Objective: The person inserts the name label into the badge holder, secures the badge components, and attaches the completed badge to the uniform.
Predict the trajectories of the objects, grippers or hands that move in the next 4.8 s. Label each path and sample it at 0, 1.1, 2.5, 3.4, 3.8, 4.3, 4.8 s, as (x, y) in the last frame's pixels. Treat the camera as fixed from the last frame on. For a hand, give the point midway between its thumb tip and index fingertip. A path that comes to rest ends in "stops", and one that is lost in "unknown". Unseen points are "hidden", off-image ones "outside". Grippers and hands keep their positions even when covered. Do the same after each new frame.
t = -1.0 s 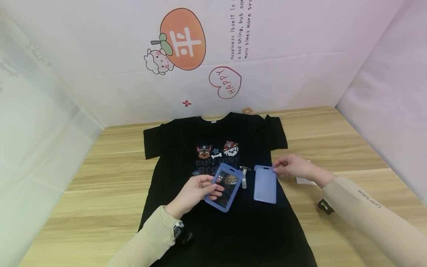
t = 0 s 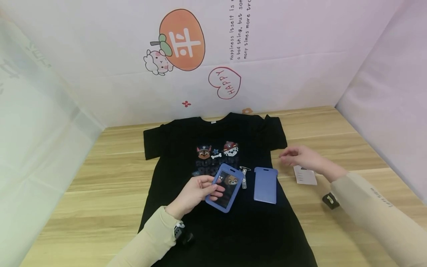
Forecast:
right hand: (284, 158) (300, 153) (304, 164) (304, 166) (305, 166) (307, 163) (306, 160)

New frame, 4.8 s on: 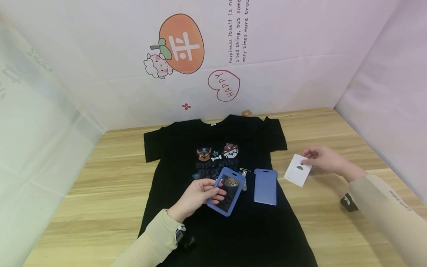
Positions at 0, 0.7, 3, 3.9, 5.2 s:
white printed ID card: (298, 170) (291, 166) (275, 163) (268, 166) (244, 177)
right hand: (305, 161) (298, 158) (287, 163) (282, 163) (258, 167)

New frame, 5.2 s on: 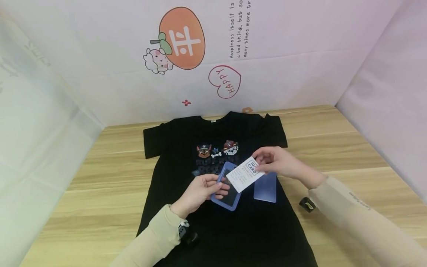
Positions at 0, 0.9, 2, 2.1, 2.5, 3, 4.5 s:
white printed ID card: (245, 174) (237, 182) (229, 189) stops
right hand: (258, 164) (247, 170) (237, 174) (237, 175) (235, 175) (241, 168) (269, 168)

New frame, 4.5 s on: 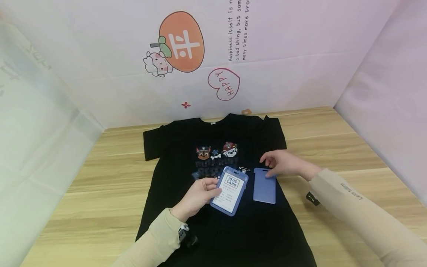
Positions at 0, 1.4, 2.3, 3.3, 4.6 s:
solid blue badge holder back cover: (265, 185) (267, 186) (266, 180) (258, 155) (246, 165)
right hand: (268, 170) (269, 173) (270, 165) (269, 144) (257, 151)

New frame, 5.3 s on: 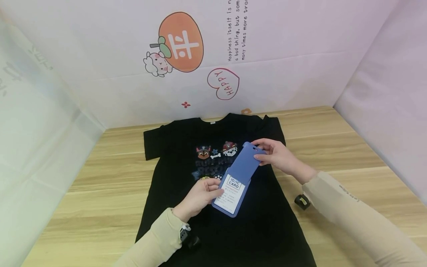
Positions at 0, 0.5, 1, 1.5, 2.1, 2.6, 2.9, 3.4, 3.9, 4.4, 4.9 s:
solid blue badge holder back cover: (245, 163) (245, 162) (244, 164) (244, 166) (240, 172) (237, 175) (237, 175) (239, 173) (237, 174) (237, 176) (235, 177)
white printed ID card: (230, 194) (230, 195) (230, 195) (230, 196) (228, 200) (226, 202) (227, 201) (228, 195) stops
right hand: (257, 151) (256, 150) (255, 151) (255, 152) (250, 158) (247, 161) (247, 162) (249, 160) (248, 161) (246, 162) (245, 164)

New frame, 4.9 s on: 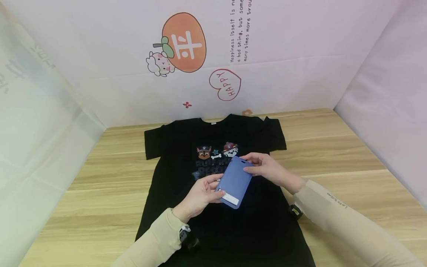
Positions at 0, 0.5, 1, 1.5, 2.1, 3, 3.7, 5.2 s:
blue badge holder frame with window: (234, 185) (234, 185) (234, 184) (233, 185) (226, 187) (215, 185) stops
solid blue badge holder back cover: (236, 178) (236, 178) (235, 180) (234, 182) (226, 187) (215, 185) stops
metal badge clip with clear strap: hidden hidden hidden hidden (243, 181) (243, 181) (242, 177) (239, 170)
left hand: (230, 183) (232, 185) (231, 184) (231, 184) (225, 184) (214, 183) stops

